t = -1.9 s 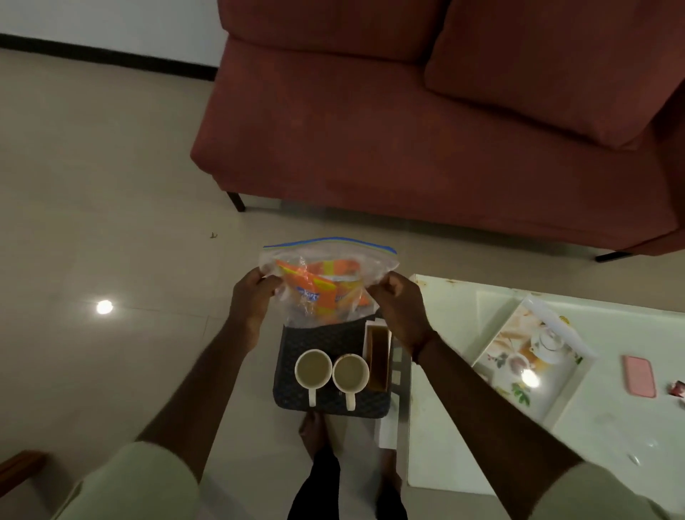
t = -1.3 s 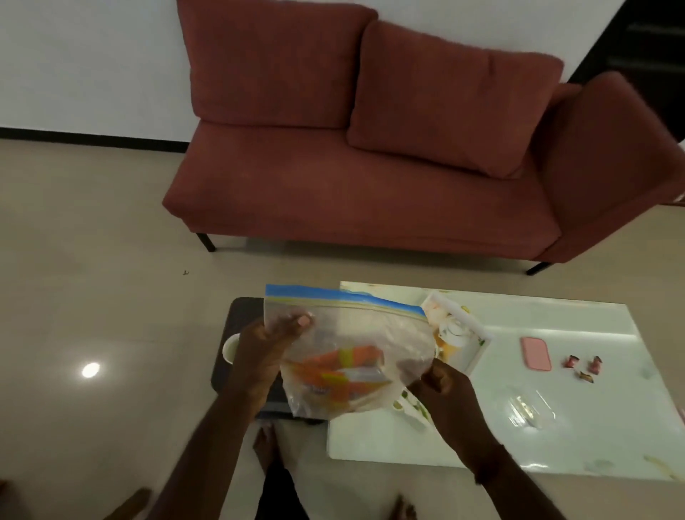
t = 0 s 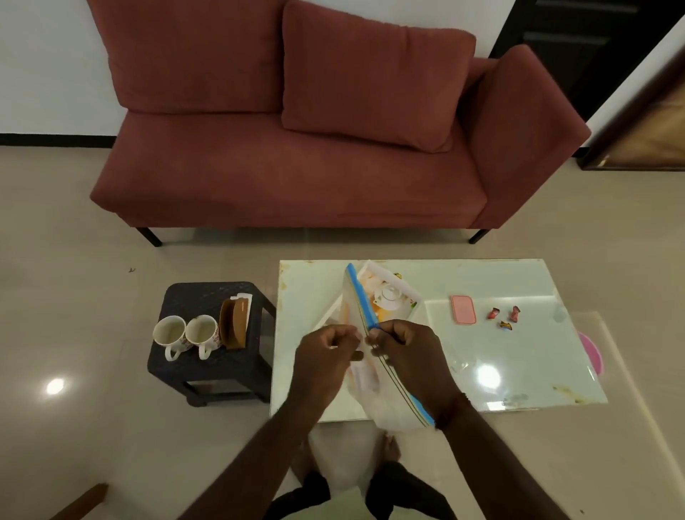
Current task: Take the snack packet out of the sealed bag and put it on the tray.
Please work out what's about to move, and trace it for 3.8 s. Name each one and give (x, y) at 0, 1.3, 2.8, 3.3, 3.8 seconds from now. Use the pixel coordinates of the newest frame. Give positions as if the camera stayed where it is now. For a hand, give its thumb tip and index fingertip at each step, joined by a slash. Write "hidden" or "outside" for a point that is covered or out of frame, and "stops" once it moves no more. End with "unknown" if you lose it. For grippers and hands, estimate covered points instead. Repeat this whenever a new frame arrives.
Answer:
clear zip bag with blue seal: (372, 359) (414, 317) (440, 284) (442, 289) (425, 320)
orange Kurkure snack packet: hidden (421, 313) hidden hidden (389, 311)
left hand: (357, 329)/(356, 328) (357, 313)/(352, 316) unknown
right hand: (373, 329)/(368, 336) (472, 290)/(466, 297) (450, 267)/(430, 265) (471, 254)/(456, 251) (435, 291)/(422, 279)

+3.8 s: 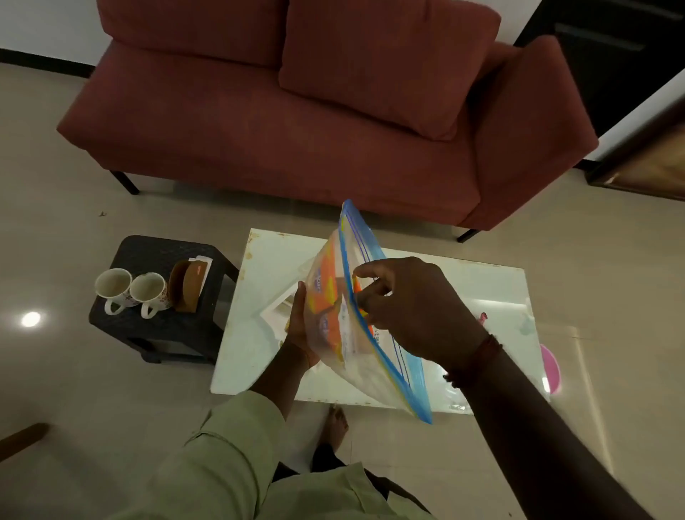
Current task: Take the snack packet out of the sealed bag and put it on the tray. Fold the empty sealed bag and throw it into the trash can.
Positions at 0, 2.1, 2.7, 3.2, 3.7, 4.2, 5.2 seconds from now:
clear zip bag with blue seal: (359, 316) (370, 310) (311, 327) (283, 358) (295, 358) (350, 315) (373, 373)
orange Kurkure snack packet: (330, 300) (351, 317) (424, 209) (343, 307) (335, 301) stops
left hand: (307, 281)/(340, 289) (315, 303)/(325, 311) (254, 331)/(266, 333) (224, 358)/(244, 350) (228, 345)/(239, 353) (282, 313)/(297, 310) (392, 419)/(361, 324)
right hand: (357, 288)/(351, 272) (372, 312)/(368, 305) (436, 232)/(446, 188) (345, 309)/(354, 300) (340, 328)/(358, 303) (365, 406)/(367, 362) (387, 351)/(374, 349)

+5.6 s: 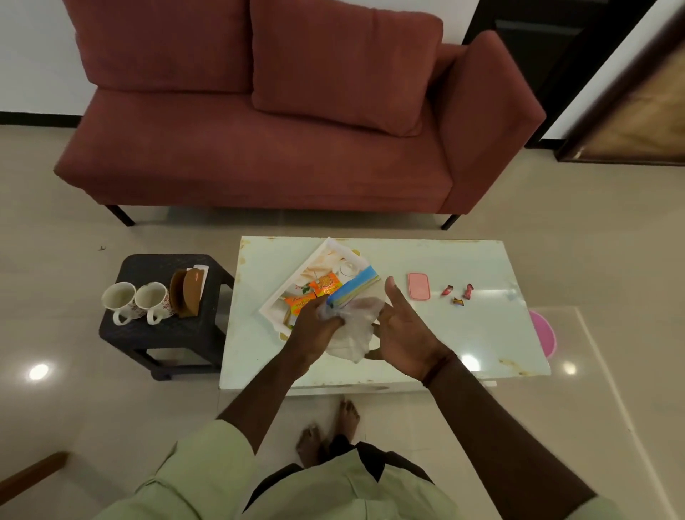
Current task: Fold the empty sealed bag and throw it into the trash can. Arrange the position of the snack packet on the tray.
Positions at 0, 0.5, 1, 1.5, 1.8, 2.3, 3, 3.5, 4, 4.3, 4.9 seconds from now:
clear zip bag with blue seal: (351, 316) (361, 327) (412, 327) (583, 358) (647, 350) (658, 330) (563, 330) (540, 326) stops
left hand: (349, 315)/(347, 292) (357, 300)/(364, 297) (424, 324)/(411, 310) (553, 328)/(543, 319) (586, 328)/(567, 302) (589, 307)/(569, 284) (549, 317)/(539, 295) (546, 313)/(532, 292) (567, 303)/(546, 281) (577, 302)/(554, 277) (522, 345)/(491, 313)
right hand: (381, 282)/(348, 293) (356, 329)/(359, 317) (429, 338)/(434, 302) (599, 363)/(594, 350) (667, 359)/(658, 341) (674, 336)/(674, 326) (572, 336)/(574, 326) (560, 338)/(569, 324) (593, 309)/(603, 289) (618, 309)/(628, 285) (587, 338)/(607, 301)

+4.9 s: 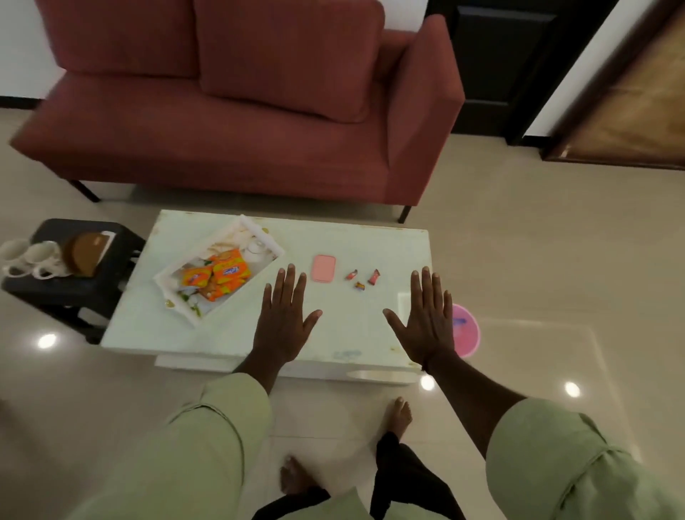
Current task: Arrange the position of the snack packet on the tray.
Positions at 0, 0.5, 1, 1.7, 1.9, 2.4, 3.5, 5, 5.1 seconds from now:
orange Kurkure snack packet: (229, 267) (229, 267) (229, 267) (229, 267) (231, 268) (237, 270) (246, 231) stops
orange Kurkure snack packet: (219, 289) (219, 289) (219, 289) (219, 289) (219, 289) (219, 289) (219, 289) (227, 252) (230, 246)
left hand: (318, 310)/(300, 278) (203, 299)/(183, 275) (166, 255)/(153, 235) (185, 243)/(187, 250) (210, 245)/(210, 243) (222, 251)/(221, 247) (229, 237)/(225, 246) (222, 262)/(223, 257) (225, 257)/(226, 253)
right hand: (390, 309)/(418, 273) (265, 292)/(289, 253) (206, 252)/(232, 223) (228, 244)/(229, 264) (233, 256)/(234, 273) (229, 270)/(224, 269) (246, 214)/(255, 206) (237, 263)/(236, 260) (242, 257)/(240, 254)

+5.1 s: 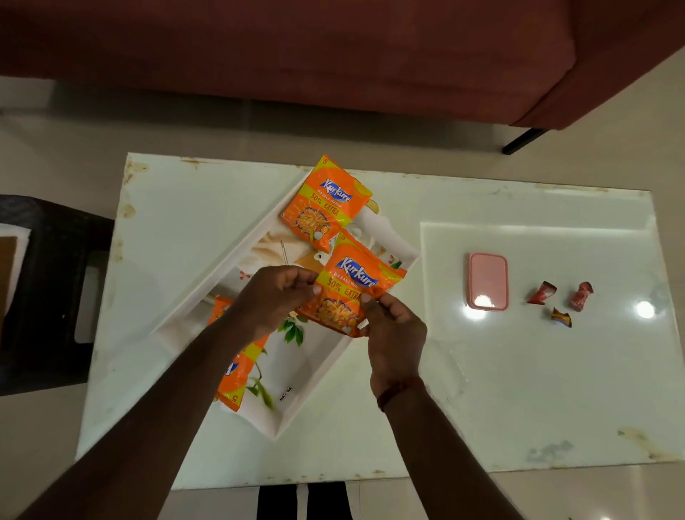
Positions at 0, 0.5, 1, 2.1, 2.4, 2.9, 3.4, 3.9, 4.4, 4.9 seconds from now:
orange Kurkure snack packet: (350, 284) (377, 236) (380, 237) (395, 228) stops
orange Kurkure snack packet: (236, 362) (236, 362) (236, 362) (236, 362) (203, 359) (222, 352) (295, 290) (327, 266) (320, 247) (337, 245)
left hand: (320, 292)/(321, 282) (349, 227)/(348, 228) (350, 226)/(347, 223) (190, 345)/(182, 329) (187, 336)/(183, 326) (219, 334)/(219, 339) (311, 318)/(315, 319) (359, 277)/(366, 280) (318, 291)/(313, 284) (330, 293)/(305, 250)
right hand: (363, 295)/(363, 291) (395, 247)/(393, 250) (404, 244)/(397, 247) (271, 367)/(290, 360) (246, 355)/(240, 373) (253, 351)/(258, 347) (304, 253)/(294, 255) (316, 225)/(311, 233) (348, 268)/(340, 247) (336, 298)/(335, 258)

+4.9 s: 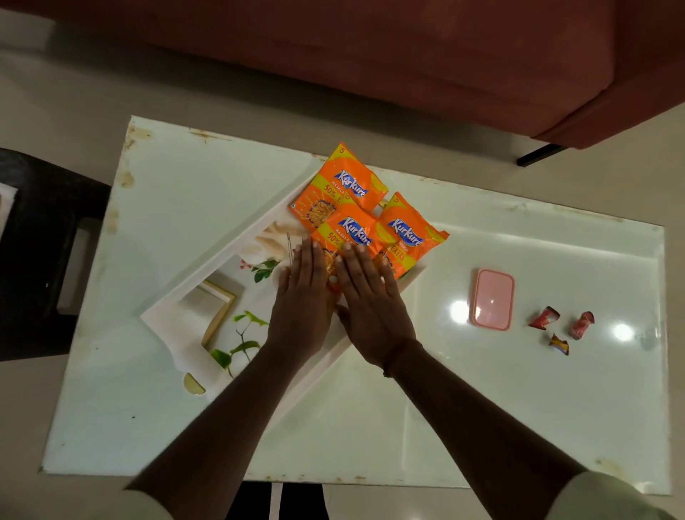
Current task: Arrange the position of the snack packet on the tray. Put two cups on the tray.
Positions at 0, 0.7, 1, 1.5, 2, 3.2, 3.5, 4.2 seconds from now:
left hand: (333, 294)/(313, 246) (296, 338)/(264, 285) (249, 366)/(211, 303) (117, 406)/(62, 319) outside outside outside outside
right hand: (339, 300)/(343, 258) (347, 333)/(380, 283) (342, 345)/(389, 288) (264, 379)/(336, 303) outside/(193, 436) outside outside outside

